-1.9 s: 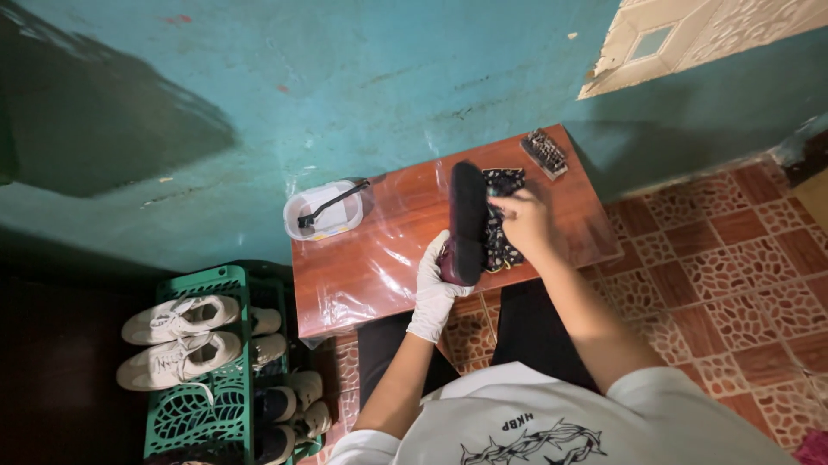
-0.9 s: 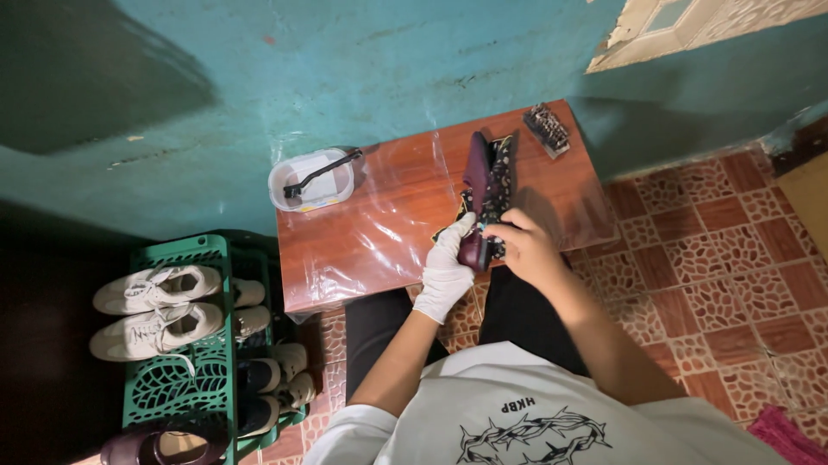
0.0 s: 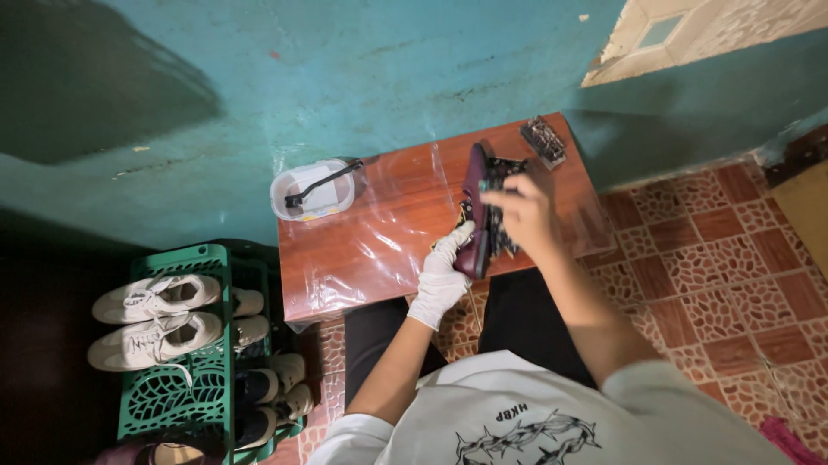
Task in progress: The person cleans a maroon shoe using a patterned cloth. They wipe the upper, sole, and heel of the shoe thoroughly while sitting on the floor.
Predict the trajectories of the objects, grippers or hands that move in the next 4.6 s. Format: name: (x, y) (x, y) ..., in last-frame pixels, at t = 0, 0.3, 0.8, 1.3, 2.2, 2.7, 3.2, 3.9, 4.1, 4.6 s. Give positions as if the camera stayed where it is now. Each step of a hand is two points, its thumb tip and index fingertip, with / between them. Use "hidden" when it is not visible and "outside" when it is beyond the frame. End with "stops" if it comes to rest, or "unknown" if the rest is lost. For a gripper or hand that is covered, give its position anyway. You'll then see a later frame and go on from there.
maroon strap shoe: (479, 209) (474, 208) (476, 216) (478, 217) (464, 216) (461, 218) stops
left hand: (480, 238)/(466, 216) (476, 239)/(466, 224) (470, 237)/(464, 231) (473, 269)/(457, 229) (458, 271)/(432, 229) (458, 251)/(435, 229) (459, 250)/(439, 231) (453, 243)/(436, 231) (456, 249)/(439, 236) (459, 248)/(440, 234)
right hand: (507, 194)/(485, 195) (500, 183)/(477, 176) (520, 197)/(498, 180) (517, 198)/(497, 179) (519, 210)/(506, 179) (487, 210)/(479, 197) (495, 199)/(490, 193) (477, 206)/(475, 203) (499, 185)/(500, 182) (479, 205)/(480, 204)

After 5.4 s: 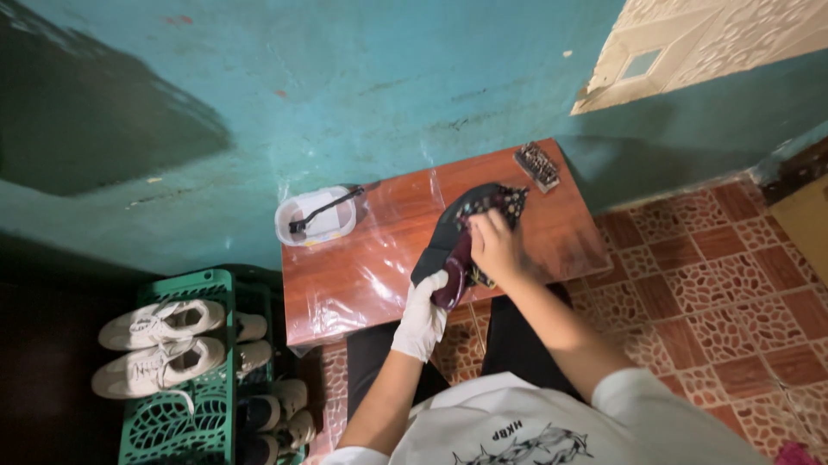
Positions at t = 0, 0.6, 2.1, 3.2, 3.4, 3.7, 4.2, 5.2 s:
maroon strap shoe: (452, 242) (452, 252) (466, 247) (476, 252) (478, 253) (448, 242) stops
black floral patterned cloth: (493, 220) (500, 228) (510, 239) (504, 234) (504, 236) (486, 245) (493, 240) (487, 253)
left hand: (451, 263)/(438, 252) (426, 270)/(424, 273) (421, 280)/(453, 279) (433, 275)/(456, 282) (441, 272)/(455, 280) (433, 259)/(432, 258) (464, 282)/(431, 254) (461, 291)/(434, 255)
right hand: (475, 224)/(472, 223) (524, 191)/(523, 184) (521, 206)/(521, 194) (521, 206)/(518, 188) (524, 213)/(523, 194) (467, 242)/(463, 229) (479, 247)/(465, 227) (483, 253)/(470, 242)

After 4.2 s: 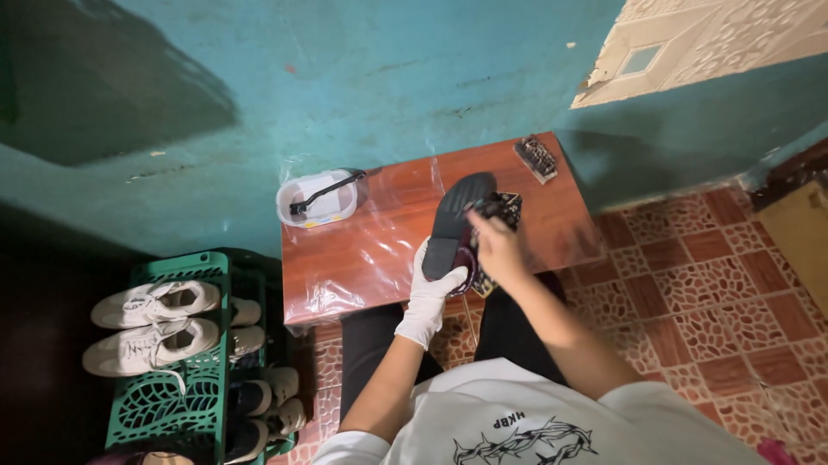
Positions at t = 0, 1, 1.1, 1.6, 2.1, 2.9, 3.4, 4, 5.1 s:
black floral patterned cloth: (494, 227) (488, 240) (490, 246) (486, 265) (491, 265) (495, 254) (478, 272) (482, 254) (485, 247)
right hand: (481, 234)/(468, 214) (484, 240)/(472, 228) (490, 231)/(484, 217) (482, 248)/(484, 229) (490, 257)/(478, 254) (500, 238)/(507, 228) (466, 246)/(477, 237) (464, 259)/(472, 250) (475, 232)/(486, 212)

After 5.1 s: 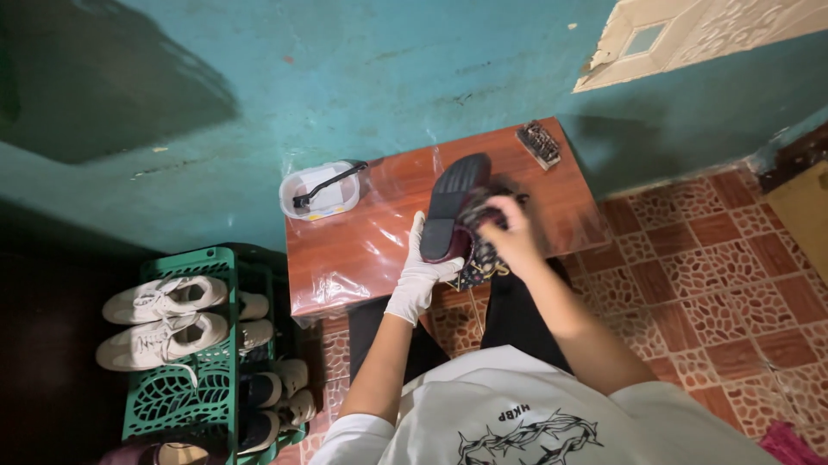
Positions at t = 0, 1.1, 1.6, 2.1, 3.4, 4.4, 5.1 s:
maroon strap shoe: (453, 209) (450, 211) (386, 172) (432, 185) (447, 195) (451, 200) (454, 200)
black floral patterned cloth: (486, 238) (506, 221) (476, 191) (475, 235) (460, 215) (474, 221) (476, 223)
left hand: (468, 261)/(426, 217) (438, 241)/(427, 218) (380, 241)/(363, 209) (434, 239)/(404, 203) (462, 250)/(411, 212) (462, 253)/(417, 215) (464, 254)/(421, 213)
right hand: (476, 223)/(486, 203) (532, 190)/(536, 182) (552, 149)/(501, 142) (505, 218)/(515, 205) (468, 241)/(458, 232) (490, 207)/(489, 204) (479, 209)/(486, 205)

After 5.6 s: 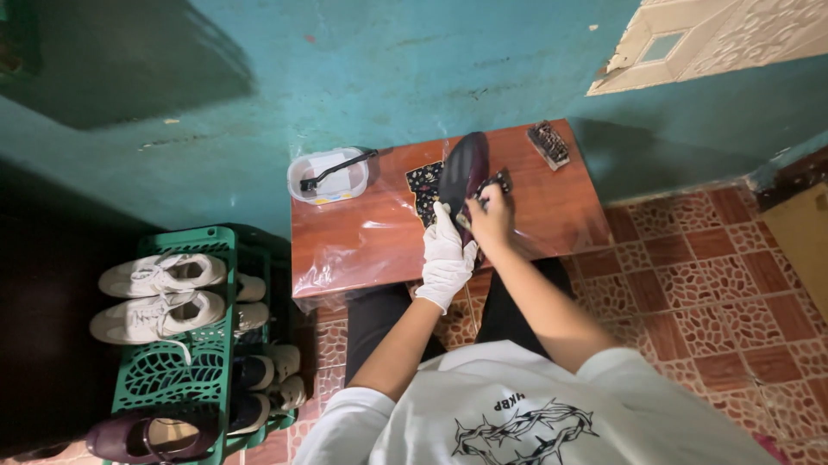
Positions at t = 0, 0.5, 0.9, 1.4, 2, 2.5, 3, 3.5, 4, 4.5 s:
maroon strap shoe: (463, 187) (465, 185) (465, 190) (465, 188) (464, 183) (467, 178) (450, 185) (452, 179) (448, 177) (443, 182)
left hand: (472, 244)/(437, 197) (470, 244)/(435, 198) (470, 245)/(434, 201) (472, 244)/(432, 203) (467, 246)/(426, 200) (466, 241)/(428, 198) (451, 236)/(422, 197) (452, 237)/(426, 196) (452, 236)/(424, 198) (453, 225)/(433, 198)
right hand: (469, 199)/(482, 197) (459, 211)/(474, 205) (480, 195)/(485, 194) (484, 192)/(491, 186) (474, 230)/(460, 220) (476, 228)/(458, 208) (504, 220)/(502, 196) (469, 243)/(453, 230) (458, 224)/(438, 203) (487, 222)/(487, 200)

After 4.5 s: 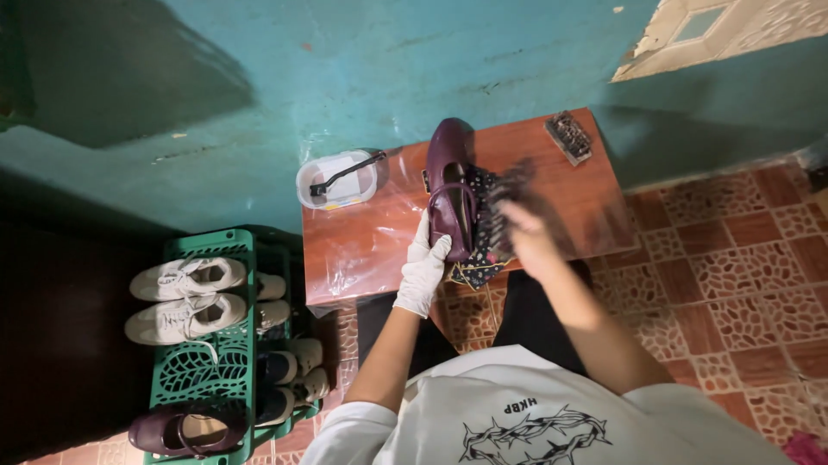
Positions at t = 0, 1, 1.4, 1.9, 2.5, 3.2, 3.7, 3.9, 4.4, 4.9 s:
maroon strap shoe: (450, 189) (452, 200) (469, 205) (455, 198) (456, 219) (470, 223) (481, 215) (482, 224) stops
black floral patterned cloth: (486, 225) (498, 226) (475, 214) (482, 220) (489, 223) (482, 202) (496, 221) (477, 210) (472, 209) (471, 204)
left hand: (461, 235)/(440, 204) (436, 240)/(417, 199) (451, 248)/(435, 207) (428, 236)/(434, 235) (429, 230)/(439, 232) (438, 260)/(445, 226) (464, 258)/(468, 244) (481, 260)/(487, 254) (480, 250)/(483, 246) (486, 250)/(484, 247)
right hand: (498, 226)/(498, 203) (520, 210)/(524, 198) (471, 245)/(469, 225) (483, 228)/(486, 204) (506, 210)/(506, 190) (479, 209)/(479, 196) (529, 199)/(533, 185) (520, 192)/(518, 175) (510, 213)/(504, 210) (501, 215)/(493, 210)

